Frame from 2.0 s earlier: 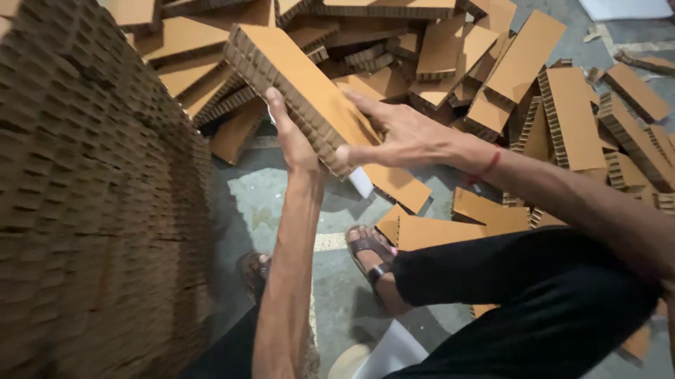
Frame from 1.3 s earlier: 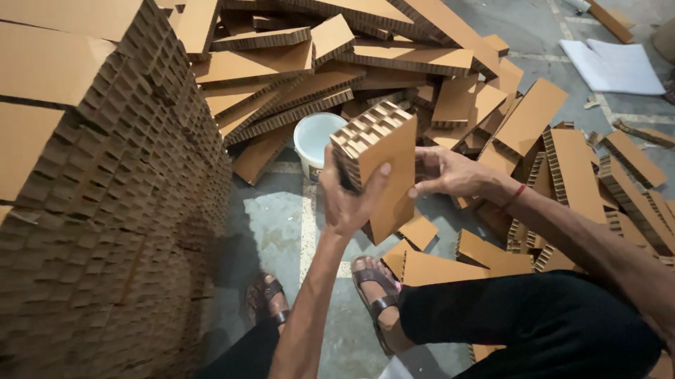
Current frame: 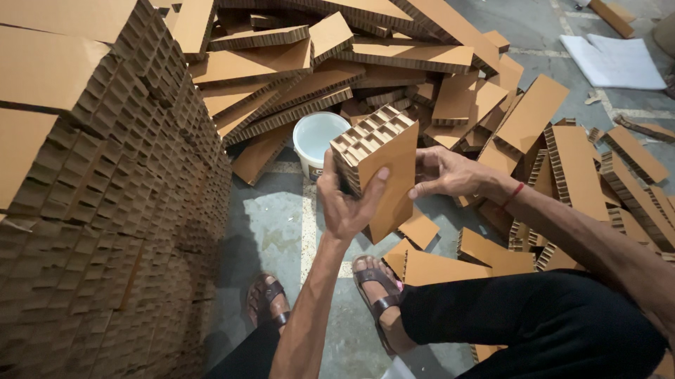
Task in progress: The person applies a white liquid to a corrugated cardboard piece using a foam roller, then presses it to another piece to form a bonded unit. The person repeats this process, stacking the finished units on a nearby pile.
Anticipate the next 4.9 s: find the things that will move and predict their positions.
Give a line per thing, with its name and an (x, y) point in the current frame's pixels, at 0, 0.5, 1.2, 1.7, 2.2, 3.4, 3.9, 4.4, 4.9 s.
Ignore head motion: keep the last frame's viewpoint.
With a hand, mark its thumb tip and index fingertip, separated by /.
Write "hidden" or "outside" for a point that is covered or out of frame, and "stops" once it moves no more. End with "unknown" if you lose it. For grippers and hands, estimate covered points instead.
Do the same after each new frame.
thick bonded honeycomb cardboard block: (378, 171) (328, 145) (331, 155) (331, 156) (332, 157) (332, 157) (332, 157) (332, 157) (337, 144)
left hand: (385, 169)/(363, 147) (289, 126)/(299, 130) (289, 136)/(296, 144) (289, 138)/(294, 153) (290, 139)/(298, 142) (291, 139)/(301, 141) (291, 139)/(302, 140) (290, 140)/(301, 141) (283, 150)/(304, 129)
right hand: (412, 197)/(391, 168) (409, 156)/(386, 166) (394, 171)/(381, 157) (393, 175)/(386, 159) (392, 176)/(386, 161) (391, 179)/(386, 162) (391, 181)/(385, 161) (391, 183)/(386, 163) (399, 165)/(379, 167)

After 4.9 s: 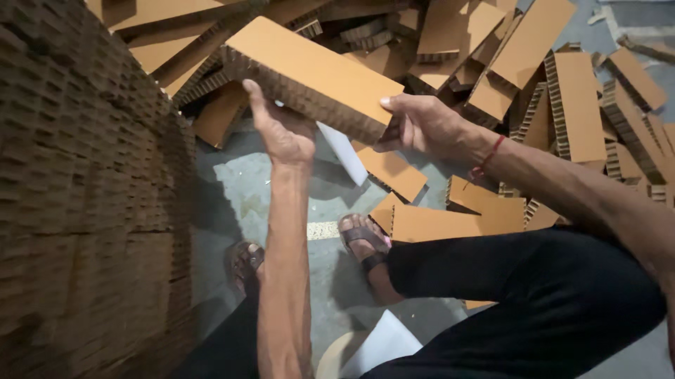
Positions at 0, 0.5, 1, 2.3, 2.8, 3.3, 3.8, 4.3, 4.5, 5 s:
thick bonded honeycomb cardboard block: (313, 79) (305, 74) (305, 56) hidden hidden hidden hidden hidden hidden hidden
rectangular honeycomb cardboard piece: (435, 224) (435, 224) (435, 224) (435, 224) (435, 224) (435, 224) (435, 224) (435, 224) (435, 224) (374, 146)
left hand: (247, 88)/(272, 62) (271, 86)/(276, 66) (262, 84)/(276, 61) (265, 109)/(288, 93) (260, 112)/(287, 97) (261, 113)/(284, 99) (253, 135)/(274, 118) (250, 143)/(273, 130) (254, 144)/(277, 131) (338, 141)/(358, 127)
right hand: (387, 102)/(364, 106) (387, 92)/(362, 104) (389, 87)/(366, 87) outside outside (98, 8)/outside (269, 62)/(272, 48) (413, 223)/(412, 199) (411, 247)/(415, 217) (375, 148)/(390, 97)

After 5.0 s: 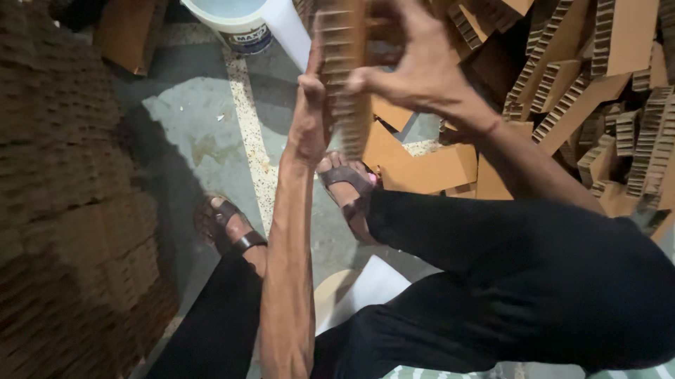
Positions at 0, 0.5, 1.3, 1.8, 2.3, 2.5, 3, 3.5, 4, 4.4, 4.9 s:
rectangular honeycomb cardboard piece: (346, 74) (127, 47) (139, 51) (162, 61) (194, 77) (205, 77) (238, 66) (277, 61) (298, 74) (293, 63) (311, 77)
long white foam applicator strip: (289, 32) (289, 32) outside outside outside outside outside outside outside outside outside
left hand: (291, 78)/(322, 42) (54, 93)/(130, 20) (88, 96)/(149, 31) (95, 97)/(151, 31) (132, 93)/(183, 47) (142, 92)/(197, 48) (177, 73)/(236, 40) (219, 50)/(271, 11) (231, 48)/(297, 8) (227, 41)/(299, 10) (242, 43)/(314, 10)
right hand: (346, 87)/outside (345, 44)/(328, 38) outside outside outside outside outside outside (326, 8)/outside (364, 70)/(342, 21) outside

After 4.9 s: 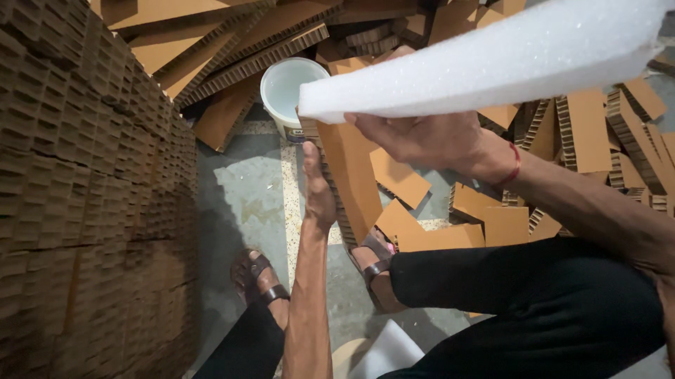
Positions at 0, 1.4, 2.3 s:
rectangular honeycomb cardboard piece: (346, 166) (323, 158) (303, 152)
long white foam applicator strip: (485, 68) (485, 65) (455, 83)
left hand: (304, 147)/(349, 130) (270, 145)/(310, 117) (248, 147)/(291, 114)
right hand: (351, 125)/(357, 93) (369, 92)/(366, 83) (351, 131)/(343, 111)

